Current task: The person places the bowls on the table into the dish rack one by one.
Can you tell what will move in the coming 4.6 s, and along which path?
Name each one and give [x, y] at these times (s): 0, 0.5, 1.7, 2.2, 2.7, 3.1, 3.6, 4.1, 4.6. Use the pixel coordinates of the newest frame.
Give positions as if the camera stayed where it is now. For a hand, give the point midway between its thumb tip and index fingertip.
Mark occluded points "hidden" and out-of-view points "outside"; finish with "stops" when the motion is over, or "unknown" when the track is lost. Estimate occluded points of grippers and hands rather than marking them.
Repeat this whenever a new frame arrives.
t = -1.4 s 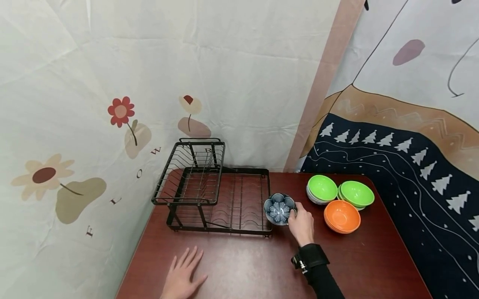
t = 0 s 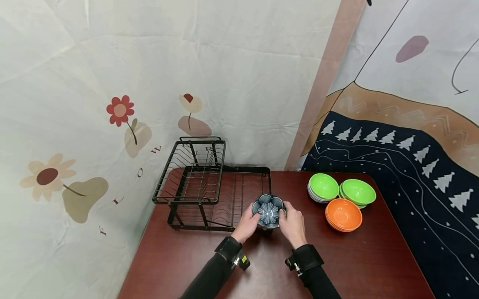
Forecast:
blue flower-patterned bowl: [269, 210] [262, 203] [241, 176] [233, 172] stops
left hand: [263, 210] [254, 200] [234, 176] [230, 165] stops
right hand: [283, 207] [284, 202] [300, 245] stops

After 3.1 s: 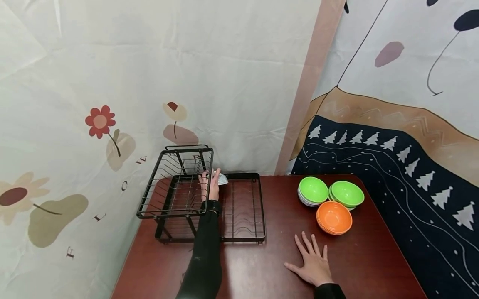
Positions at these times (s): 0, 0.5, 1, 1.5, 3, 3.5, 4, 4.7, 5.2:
left hand: [216, 177] [219, 173] [218, 175] [217, 176] [204, 174] [212, 178] [216, 174] [246, 212] [220, 249]

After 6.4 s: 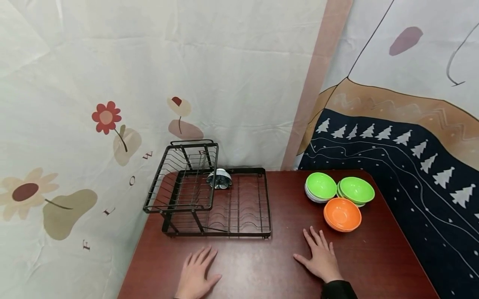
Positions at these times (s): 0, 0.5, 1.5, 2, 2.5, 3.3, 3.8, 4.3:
orange bowl: [343, 213] [343, 213] [342, 211] [346, 210] [348, 204] [300, 204] [283, 210] [277, 211]
left hand: [220, 266] [220, 266] [220, 266] [220, 266] [220, 266] [220, 265] [240, 249] [269, 208]
right hand: [300, 243] [362, 209] [363, 216] [368, 215] [368, 209] [319, 205] [299, 208] [293, 207]

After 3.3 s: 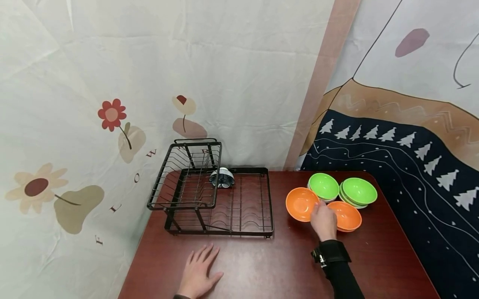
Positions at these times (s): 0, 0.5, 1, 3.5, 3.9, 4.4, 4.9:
orange bowl: [302, 204] [285, 210] [280, 211] [229, 180] [227, 185] stops
left hand: [222, 264] [242, 247] [271, 208] [218, 176] [218, 177] unknown
right hand: [321, 206] [301, 208] [295, 206] unknown

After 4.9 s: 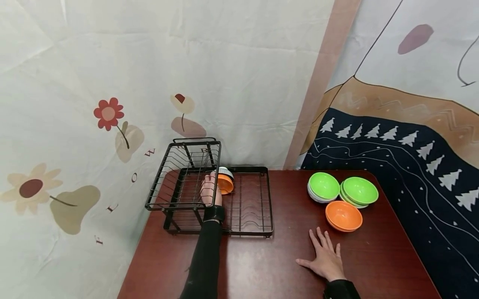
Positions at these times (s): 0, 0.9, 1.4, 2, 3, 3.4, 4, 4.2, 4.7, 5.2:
orange bowl: [344, 215] [344, 215] [344, 215] [344, 215] [343, 214] [343, 215] [350, 215] [355, 213] [343, 211] [309, 210]
left hand: [211, 179] [249, 210] [223, 253] [221, 261] stops

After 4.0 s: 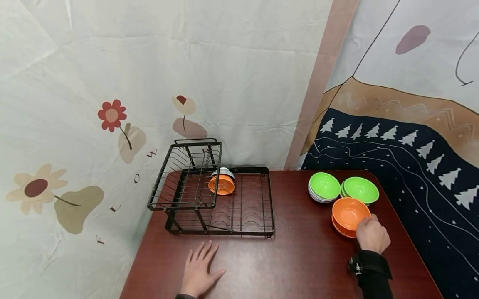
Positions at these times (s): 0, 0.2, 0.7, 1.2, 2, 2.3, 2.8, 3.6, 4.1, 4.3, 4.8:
orange bowl: [351, 214] [355, 212] [344, 211] [309, 210] [286, 211] [283, 211] [280, 212] [244, 191] [228, 186] stops
right hand: [374, 220] [378, 220] [365, 217] [329, 212] [304, 209] [300, 209] [297, 209] [308, 245] [308, 247] unknown

